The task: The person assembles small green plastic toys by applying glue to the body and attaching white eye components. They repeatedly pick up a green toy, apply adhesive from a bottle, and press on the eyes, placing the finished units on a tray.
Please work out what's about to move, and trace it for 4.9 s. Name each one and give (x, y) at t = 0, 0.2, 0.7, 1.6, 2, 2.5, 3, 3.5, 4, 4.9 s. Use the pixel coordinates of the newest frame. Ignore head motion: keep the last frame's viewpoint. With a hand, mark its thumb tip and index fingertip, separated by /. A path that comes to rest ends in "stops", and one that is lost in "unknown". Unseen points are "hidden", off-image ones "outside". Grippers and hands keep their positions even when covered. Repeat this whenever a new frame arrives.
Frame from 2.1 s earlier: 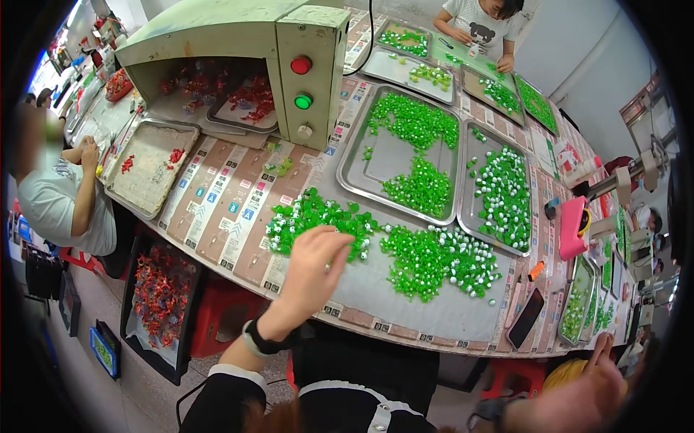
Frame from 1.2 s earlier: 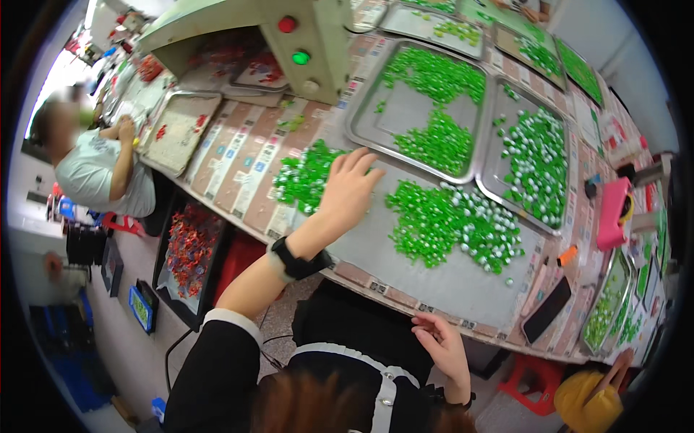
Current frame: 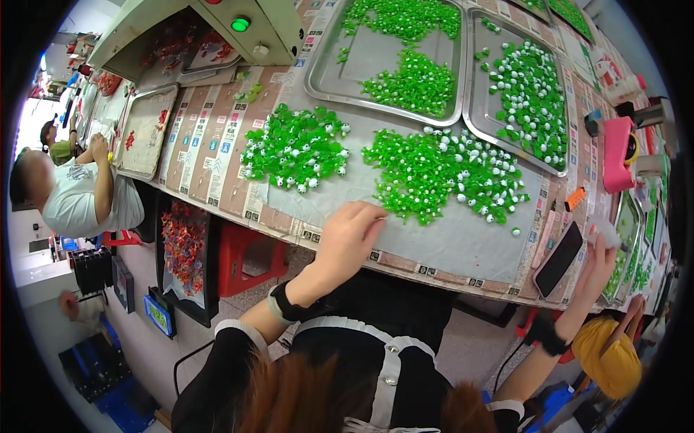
translucent glue bottle: (603, 232) (543, 258) (468, 250) (430, 265) (456, 261) (454, 258) (469, 274) (482, 278) (480, 281) (469, 281)
small green toy body: hidden hidden hidden (422, 230) (433, 190) (404, 226) (415, 235) (411, 221) (415, 230) (418, 239)
left hand: (381, 223)/(383, 214) (406, 223)/(406, 215) (407, 231)/(411, 216) (416, 225)/(423, 216) (418, 192)/(425, 177) (387, 226)/(400, 221) (400, 234)/(411, 230) (398, 215)/(408, 211) (400, 229)/(409, 228) (402, 236)/(410, 239)
right hand: (598, 238)/(604, 228) (537, 266)/(549, 244) (462, 261)/(475, 238) (428, 274)/(436, 245) (447, 274)/(453, 248) (448, 271)/(460, 244) (458, 298)/(501, 275) (474, 303)/(510, 279) (472, 306)/(507, 282) (461, 301)/(495, 280)

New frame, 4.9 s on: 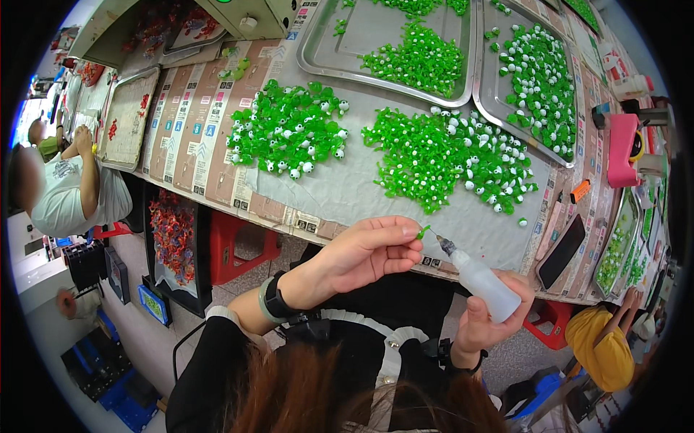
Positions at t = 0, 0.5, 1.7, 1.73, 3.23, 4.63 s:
translucent glue bottle: (483, 285) (496, 291) (487, 288) (491, 284) (552, 205) (552, 205)
small green toy body: (422, 232) (421, 234) (424, 239) (421, 237) (412, 226) (429, 254)
left hand: (405, 229)/(414, 231) (408, 231)/(413, 225) (410, 236)/(415, 228) (409, 235)/(414, 226) (403, 226)/(408, 222) (421, 253)/(424, 247)
right hand: (470, 302)/(504, 279) (492, 309)/(513, 283) (478, 303)/(510, 278) (481, 302)/(512, 278) (458, 230)/(463, 217) (445, 260)/(450, 248)

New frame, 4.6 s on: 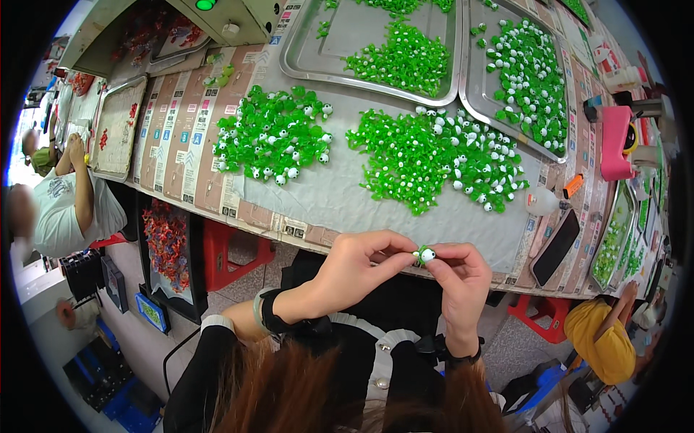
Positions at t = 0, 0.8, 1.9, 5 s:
small green toy body: (418, 257) (423, 273) (414, 243) (410, 246)
white and green toy head: (427, 254) (430, 268) (419, 240) (417, 244)
left hand: (409, 257)/(412, 250) (411, 272)/(416, 264) (410, 240)/(414, 238) (404, 250)/(412, 240)
right hand: (435, 262)/(439, 250) (433, 274)/(437, 271) (427, 240)/(424, 240) (424, 248)/(422, 243)

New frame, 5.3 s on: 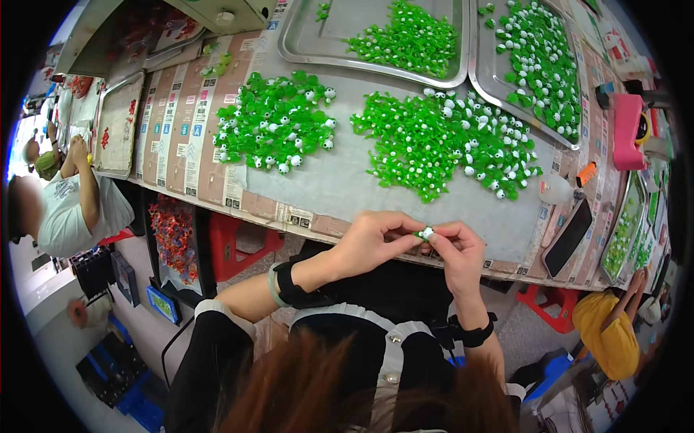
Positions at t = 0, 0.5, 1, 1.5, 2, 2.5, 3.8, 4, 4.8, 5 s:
translucent glue bottle: (557, 189) (557, 189) (557, 189) (557, 189) (557, 189) (557, 189) (475, 240) (474, 235) (485, 270) (479, 278)
small green toy body: (420, 235) (420, 234) (419, 235) (435, 241) (432, 237) hidden hidden hidden hidden hidden
small green toy body: hidden hidden hidden hidden hidden hidden (403, 207) (411, 213) (415, 224) (416, 224)
left hand: (414, 239)/(423, 229) (415, 238)/(423, 227) (414, 239)/(421, 226) (423, 242)/(428, 231) (427, 245)/(426, 233) (332, 174)/(324, 155) (397, 210)/(398, 204) (398, 212)/(406, 210) (398, 223)/(409, 220) (399, 223)/(408, 220)
right hand: (434, 237)/(433, 231) (434, 235)/(432, 230) (433, 237)/(433, 231) (447, 235)/(446, 223) (451, 235)/(446, 221) (500, 236)/(504, 225) (473, 244)/(478, 209) (468, 248)/(476, 210) (468, 289)/(507, 265) (461, 302)/(503, 273)

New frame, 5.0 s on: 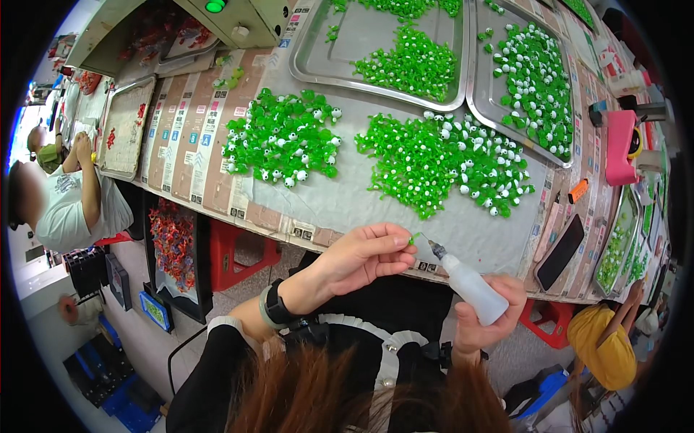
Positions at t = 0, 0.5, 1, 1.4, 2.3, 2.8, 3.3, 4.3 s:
translucent glue bottle: (473, 287) (467, 287) (474, 290) (472, 288) (532, 248) (534, 234) stops
small green toy body: (413, 238) (411, 238) (407, 237) (409, 240) (398, 231) (403, 230) (412, 243) (420, 256)
white and green toy head: hidden hidden hidden hidden hidden hidden (439, 244) (428, 258)
left hand: (397, 237)/(406, 234) (395, 237)/(404, 236) (395, 239)/(398, 230) (396, 241)/(399, 232) (387, 231)/(390, 223) (391, 230)/(397, 224) (401, 241)/(409, 235) (410, 256)/(415, 251)
right hand: (455, 310)/(496, 283) (449, 303)/(489, 282) (470, 304)/(495, 286) (464, 300)/(489, 286) (521, 255)/(539, 250) (503, 225)/(512, 216) (445, 255)/(444, 237) (437, 264)/(436, 252)

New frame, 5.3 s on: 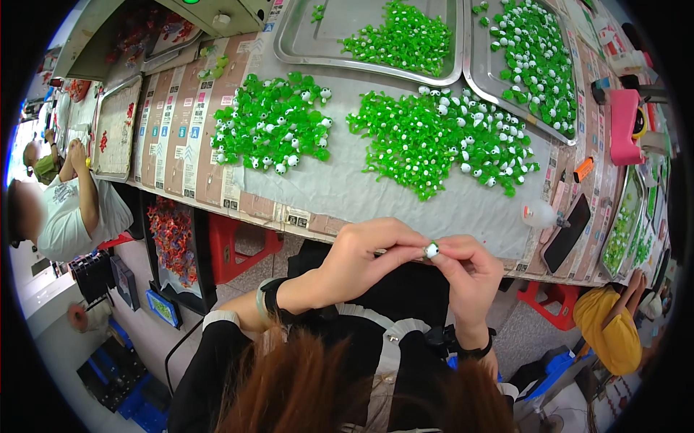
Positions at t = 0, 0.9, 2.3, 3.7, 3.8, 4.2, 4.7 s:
translucent glue bottle: (541, 214) (541, 214) (541, 214) (541, 214) (541, 214) (550, 223) (498, 231)
small green toy body: (426, 253) (420, 227) (429, 242) hidden hidden hidden hidden
white and green toy head: (433, 250) (423, 222) (438, 240) hidden hidden hidden hidden
left hand: (415, 251)/(422, 241) (414, 225)/(416, 223) (421, 248)/(426, 234) (342, 169)/(332, 161) (363, 175)/(360, 163) (370, 181)/(371, 175) (386, 185)/(387, 173)
right hand: (438, 255)/(439, 249) (433, 221)/(428, 221) (445, 247)/(446, 236) (545, 236)/(571, 238) (544, 221)/(573, 223) (538, 213)/(547, 205) (480, 230)/(493, 210)

